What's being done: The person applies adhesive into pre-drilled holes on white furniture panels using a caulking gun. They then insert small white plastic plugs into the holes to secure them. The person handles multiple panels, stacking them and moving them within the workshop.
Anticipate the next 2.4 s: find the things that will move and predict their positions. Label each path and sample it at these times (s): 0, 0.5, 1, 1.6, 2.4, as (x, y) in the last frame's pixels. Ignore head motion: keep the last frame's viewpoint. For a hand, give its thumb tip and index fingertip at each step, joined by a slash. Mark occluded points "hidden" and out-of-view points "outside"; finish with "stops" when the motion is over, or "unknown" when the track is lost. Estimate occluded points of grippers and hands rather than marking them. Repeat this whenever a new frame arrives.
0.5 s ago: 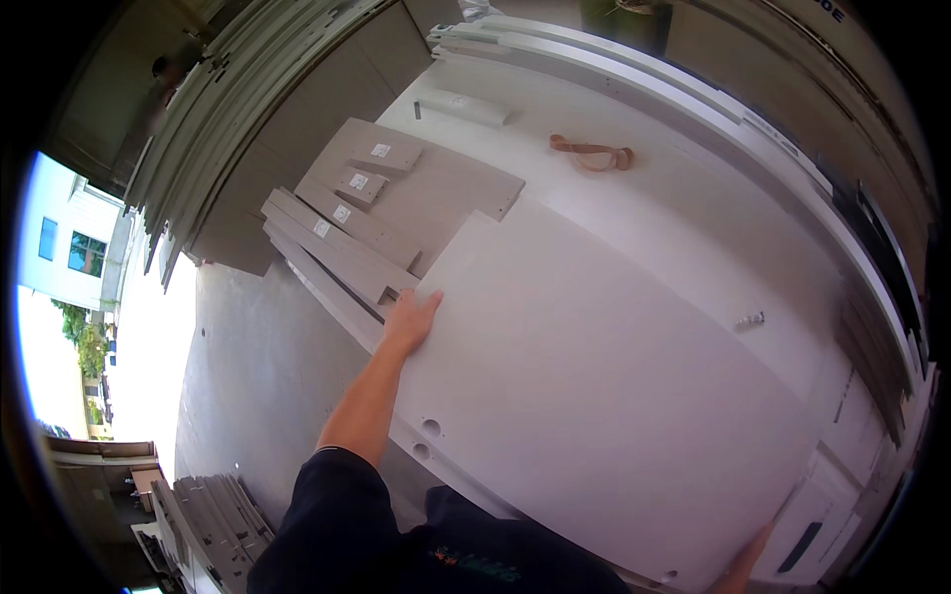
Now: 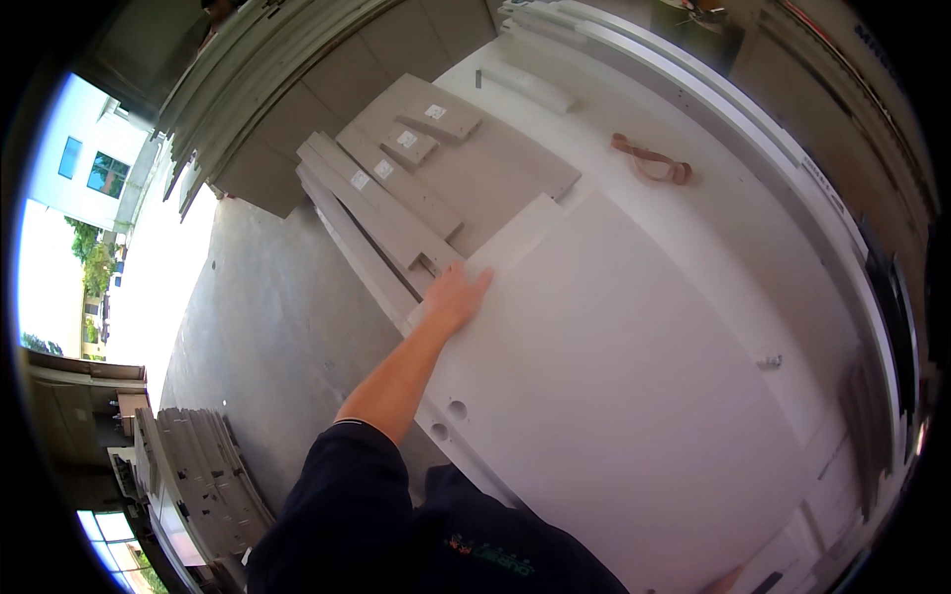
white panel with hinge holes: (632, 394) (614, 427) stops
white panel with hinge holes: (487, 481) (498, 495) (513, 502) (521, 494) (521, 494)
left hand: (489, 273)/(460, 268) (413, 353)/(400, 336) (430, 414)/(402, 378) (456, 391)/(415, 344) (480, 436)/(478, 422)
right hand: (749, 551)/(741, 543) (696, 593)/(689, 580) outside/(665, 587) (705, 587)/(678, 588) (661, 401)/(678, 372)

